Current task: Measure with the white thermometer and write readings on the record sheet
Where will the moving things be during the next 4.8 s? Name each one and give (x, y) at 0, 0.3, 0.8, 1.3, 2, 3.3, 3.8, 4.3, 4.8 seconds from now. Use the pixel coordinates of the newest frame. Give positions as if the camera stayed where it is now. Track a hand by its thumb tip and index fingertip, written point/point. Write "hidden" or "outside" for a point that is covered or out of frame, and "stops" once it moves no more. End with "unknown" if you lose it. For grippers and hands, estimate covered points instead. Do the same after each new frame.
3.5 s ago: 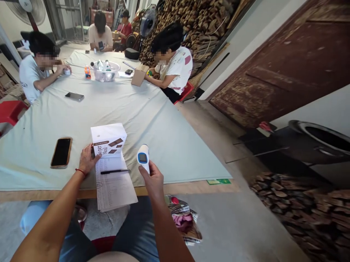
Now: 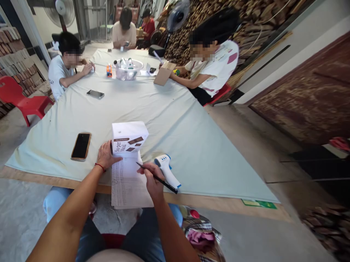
black pen: (157, 178) (151, 171) (142, 163) (139, 163) stops
right hand: (145, 168)/(143, 167) (136, 166)/(136, 166) (130, 161)/(130, 161) stops

